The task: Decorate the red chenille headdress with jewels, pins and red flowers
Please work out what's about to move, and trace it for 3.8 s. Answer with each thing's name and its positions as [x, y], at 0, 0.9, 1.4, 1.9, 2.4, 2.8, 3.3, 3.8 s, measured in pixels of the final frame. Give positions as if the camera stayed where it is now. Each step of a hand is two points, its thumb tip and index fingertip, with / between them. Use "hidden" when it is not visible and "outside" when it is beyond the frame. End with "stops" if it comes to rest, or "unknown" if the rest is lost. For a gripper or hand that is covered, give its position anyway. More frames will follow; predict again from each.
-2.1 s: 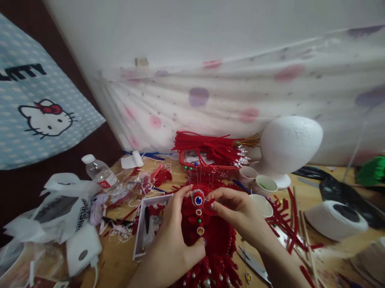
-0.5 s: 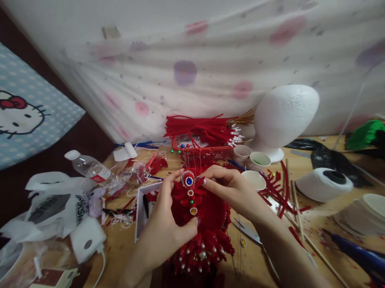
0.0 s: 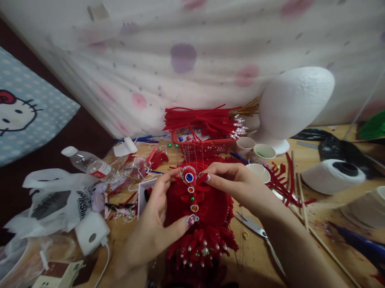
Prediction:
left hand: [193, 211]/[179, 170] [184, 213]/[179, 191] [195, 212]/[179, 179] [191, 206]/[176, 176] [156, 231]/[167, 210] [179, 205]/[181, 192] [190, 201]/[189, 195] [188, 200]/[186, 197]
right hand: [201, 178]/[201, 184] [199, 193]/[195, 179] [200, 195]/[195, 179] [198, 197]/[194, 181] [199, 208]/[202, 187] [201, 218]/[195, 182] [198, 212]/[199, 191] [199, 220]/[201, 193]

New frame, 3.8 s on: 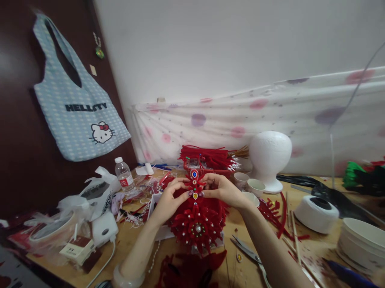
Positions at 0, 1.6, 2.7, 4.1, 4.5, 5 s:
right hand: [197, 197]/[200, 187] [201, 185]/[200, 185] [200, 185]/[201, 185] [196, 181]/[200, 186] stops

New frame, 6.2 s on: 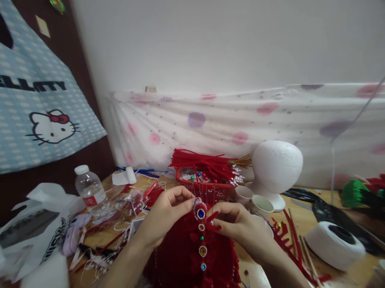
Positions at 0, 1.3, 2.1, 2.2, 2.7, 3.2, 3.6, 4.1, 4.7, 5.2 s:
left hand: [198, 201]/[193, 202] [198, 199]/[192, 199] [200, 200]/[192, 198] [200, 200]/[193, 197] [200, 201]/[193, 198] [198, 199]/[193, 196] [184, 219]/[182, 219] [179, 229]/[176, 232] [197, 200]/[197, 203] [196, 203]/[189, 200]

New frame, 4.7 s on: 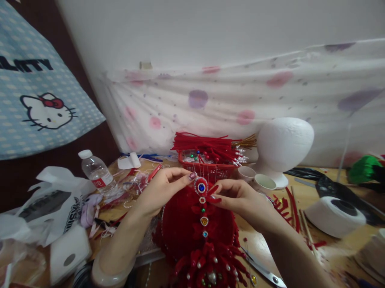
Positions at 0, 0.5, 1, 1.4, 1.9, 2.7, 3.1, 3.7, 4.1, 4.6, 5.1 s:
left hand: [199, 177]/[199, 180] [197, 180]/[190, 178] [201, 176]/[186, 175] [205, 176]/[184, 176] [204, 170]/[199, 168] [204, 172]/[204, 170] [205, 178]/[203, 174] [207, 181]/[202, 176] [210, 183]/[204, 176] [211, 185]/[205, 177] [209, 182]/[206, 175]
right hand: [205, 206]/[211, 203] [205, 201]/[210, 202] [205, 203]/[211, 202] [205, 202]/[210, 203] [204, 204]/[211, 202] [205, 205]/[211, 203] [207, 204]/[211, 202] [208, 199]/[209, 199] [208, 196]/[208, 195] [206, 197]/[209, 195] [205, 196]/[209, 197]

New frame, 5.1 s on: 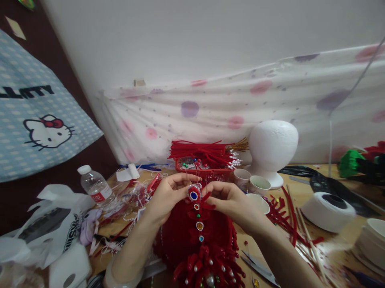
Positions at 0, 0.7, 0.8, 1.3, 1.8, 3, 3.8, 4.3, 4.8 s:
left hand: [201, 187]/[199, 180] [200, 187]/[194, 185] [200, 187]/[194, 185] [200, 189]/[195, 186] [203, 194]/[194, 185] [194, 179]/[196, 180] [175, 155]/[182, 154] [199, 149]/[199, 168] [195, 162]/[200, 162]
right hand: [198, 201]/[202, 201] [199, 202]/[202, 202] [199, 202]/[203, 202] [197, 202]/[201, 201] [196, 204]/[202, 201] [202, 200]/[200, 195] [243, 158]/[257, 193] [193, 172]/[194, 174] [200, 169]/[200, 176]

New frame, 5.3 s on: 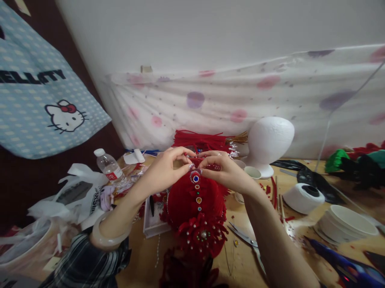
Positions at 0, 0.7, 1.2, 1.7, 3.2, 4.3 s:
left hand: [192, 166]/[196, 158] [186, 170]/[190, 161] [185, 168]/[188, 161] [193, 161]/[195, 151] [202, 154]/[206, 151] [185, 151]/[185, 147]
right hand: [199, 170]/[198, 173] [209, 173]/[211, 181] [209, 172]/[214, 181] [208, 169]/[207, 177] [207, 166]/[207, 173] [211, 163]/[209, 164]

